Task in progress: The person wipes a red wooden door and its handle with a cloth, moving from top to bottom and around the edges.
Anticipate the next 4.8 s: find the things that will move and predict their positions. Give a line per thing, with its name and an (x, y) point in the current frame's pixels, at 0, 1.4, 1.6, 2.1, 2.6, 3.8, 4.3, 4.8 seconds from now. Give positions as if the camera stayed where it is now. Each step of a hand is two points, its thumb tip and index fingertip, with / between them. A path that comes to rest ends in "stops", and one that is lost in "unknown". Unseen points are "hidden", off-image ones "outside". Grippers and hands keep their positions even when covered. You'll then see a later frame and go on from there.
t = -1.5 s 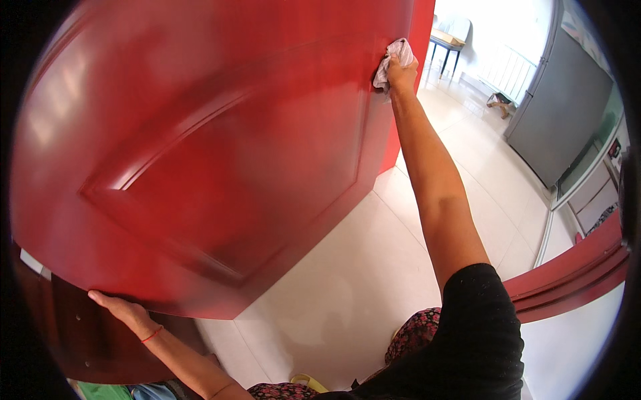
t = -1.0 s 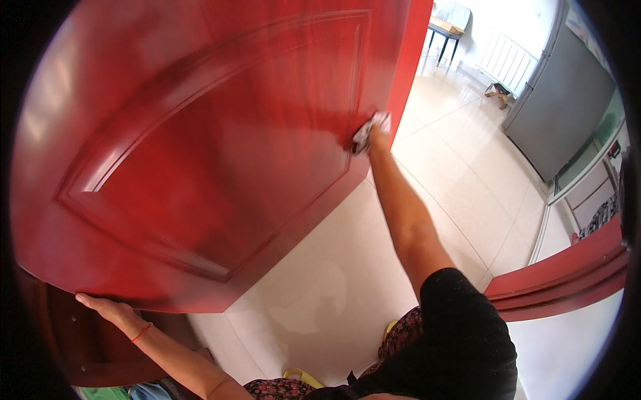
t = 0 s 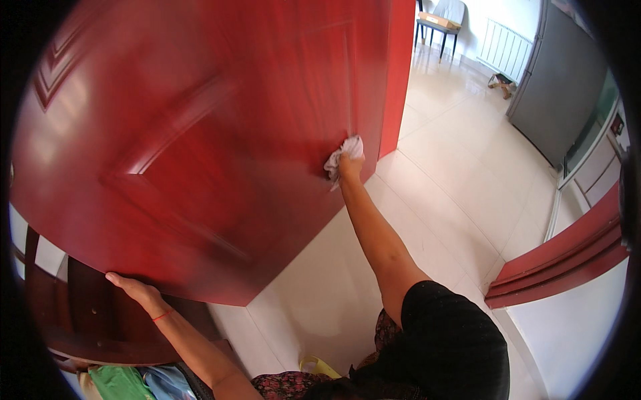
pale pink cloth: (343, 157) (145, 241) (140, 229) (120, 140) (112, 238) (321, 190) (213, 208) (338, 165)
left hand: (107, 271)/(111, 254) (122, 257)/(139, 255) (119, 261)/(133, 249) (118, 263)/(134, 249) (114, 264)/(120, 247) (105, 264)/(110, 251) (104, 267)/(109, 252) unknown
right hand: (347, 147)/(365, 144) (157, 265)/(144, 274) (153, 243)/(142, 250) (124, 150)/(108, 114) (116, 251)/(101, 257) (321, 182)/(321, 181) (217, 224)/(205, 212) (335, 159)/(353, 152)

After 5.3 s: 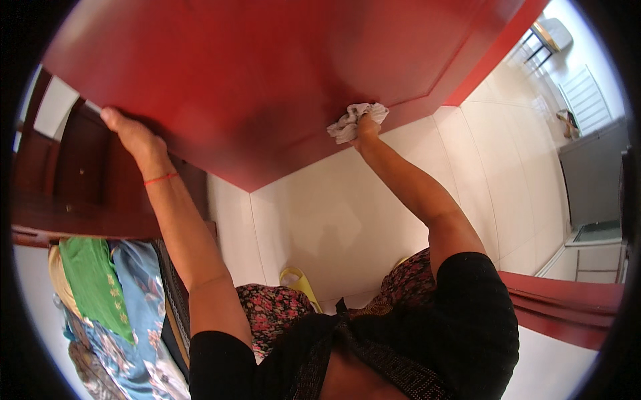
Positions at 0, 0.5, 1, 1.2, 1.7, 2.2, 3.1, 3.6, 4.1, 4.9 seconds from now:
pale pink cloth: (357, 120) (277, 114) (337, 10) (219, 31) outside (405, 100) outside outside hidden hidden
left hand: (101, 114)/(114, 94) (107, 115)/(119, 93) (112, 118)/(125, 98) (105, 127)/(120, 100) (101, 127)/(111, 109) (101, 118)/(116, 101) (118, 122)/(131, 101) (117, 134)/(126, 121) (122, 138)/(135, 117) (119, 141)/(133, 119)
right hand: (365, 113)/(354, 114) (304, 108)/(282, 104) (335, 33)/outside (193, 84)/(186, 26) outside (417, 90)/(423, 94) outside unknown

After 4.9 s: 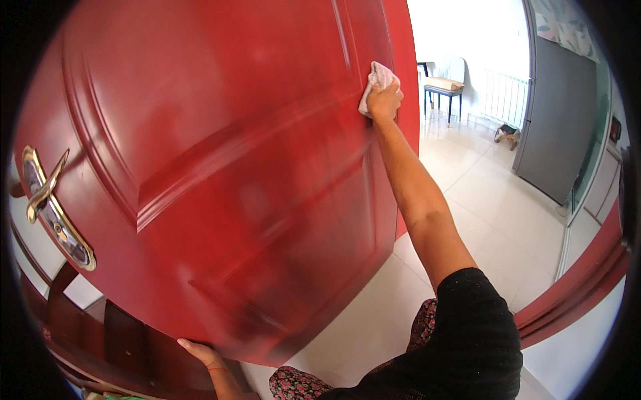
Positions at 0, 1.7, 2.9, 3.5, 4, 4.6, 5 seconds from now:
pale pink cloth: (379, 86) (304, 118) (165, 106) (295, 66) (376, 73) (363, 261) (352, 219)
left hand: (175, 338)/(178, 322) (181, 331)/(188, 318) (178, 334)/(185, 319) (171, 338)/(174, 324) (148, 322)/(151, 313) (152, 319)/(148, 309) (156, 325)/(155, 311)
right hand: (374, 83)/(395, 77) (292, 123)/(304, 97) (157, 143)/(133, 108) (299, 68)/(314, 38) (375, 59)/(388, 49) (368, 252)/(372, 251) (353, 217)/(365, 211)

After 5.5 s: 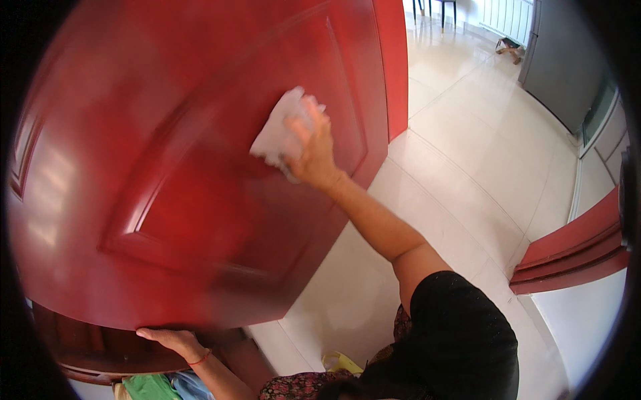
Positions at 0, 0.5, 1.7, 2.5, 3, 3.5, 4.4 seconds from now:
pale pink cloth: (284, 131) (363, 129) (315, 105) (352, 106) (327, 35) (160, 264) (43, 284)
left hand: (136, 332)/(136, 309) (141, 345)/(138, 322) (145, 344)/(142, 318) (142, 348)/(138, 327) (151, 345)/(144, 321) (166, 331)/(165, 304) (169, 324)/(179, 298)
right hand: (283, 154)/(286, 118) (358, 122)/(378, 119) (304, 108)/(337, 84) (349, 103)/(371, 92) (321, 34)/(356, 23) (177, 269)/(154, 271) unknown

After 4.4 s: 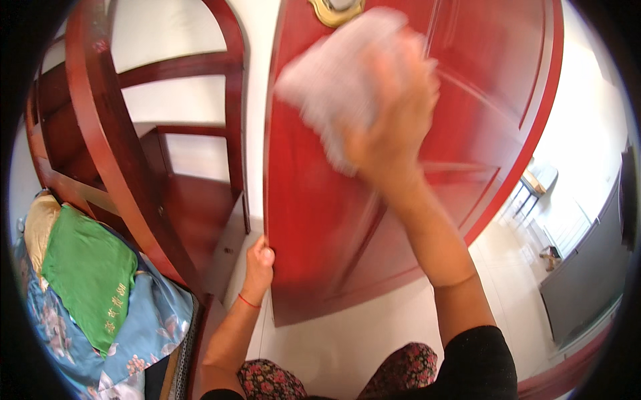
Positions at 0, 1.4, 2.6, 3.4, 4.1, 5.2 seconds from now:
pale pink cloth: (349, 85) (403, 212) (427, 245) (393, 226) (429, 248) (352, 240)
left hand: (268, 247)/(278, 239) (224, 247)/(237, 224) (237, 231)/(246, 211) unknown
right hand: (341, 107)/(369, 60) (390, 223)/(405, 217) (426, 243)/(440, 245) (379, 236)/(395, 231) (435, 244)/(439, 253) (346, 247)/(346, 243)

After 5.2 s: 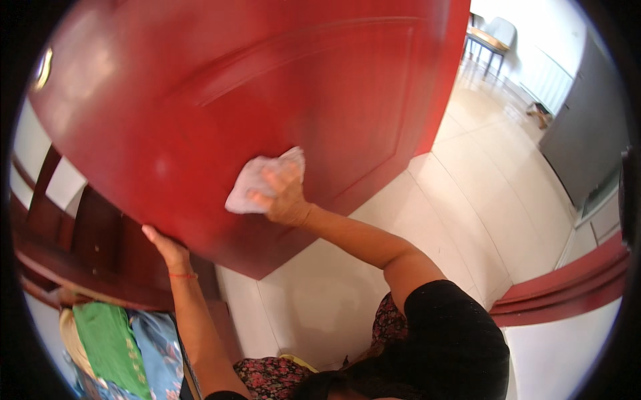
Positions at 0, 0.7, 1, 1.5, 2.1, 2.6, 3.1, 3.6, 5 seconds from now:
pale pink cloth: (262, 181) (386, 129) (372, 164) (365, 170) (342, 185) (383, 156) (375, 127) (333, 159) (387, 144)
right hand: (262, 191)/(254, 189) (382, 129)/(406, 131) (378, 154)/(380, 160) (370, 164)/(375, 174) (353, 175)/(347, 177) (381, 149)/(386, 158) (375, 129)/(398, 129) (326, 172)/(346, 150) (380, 146)/(403, 141)

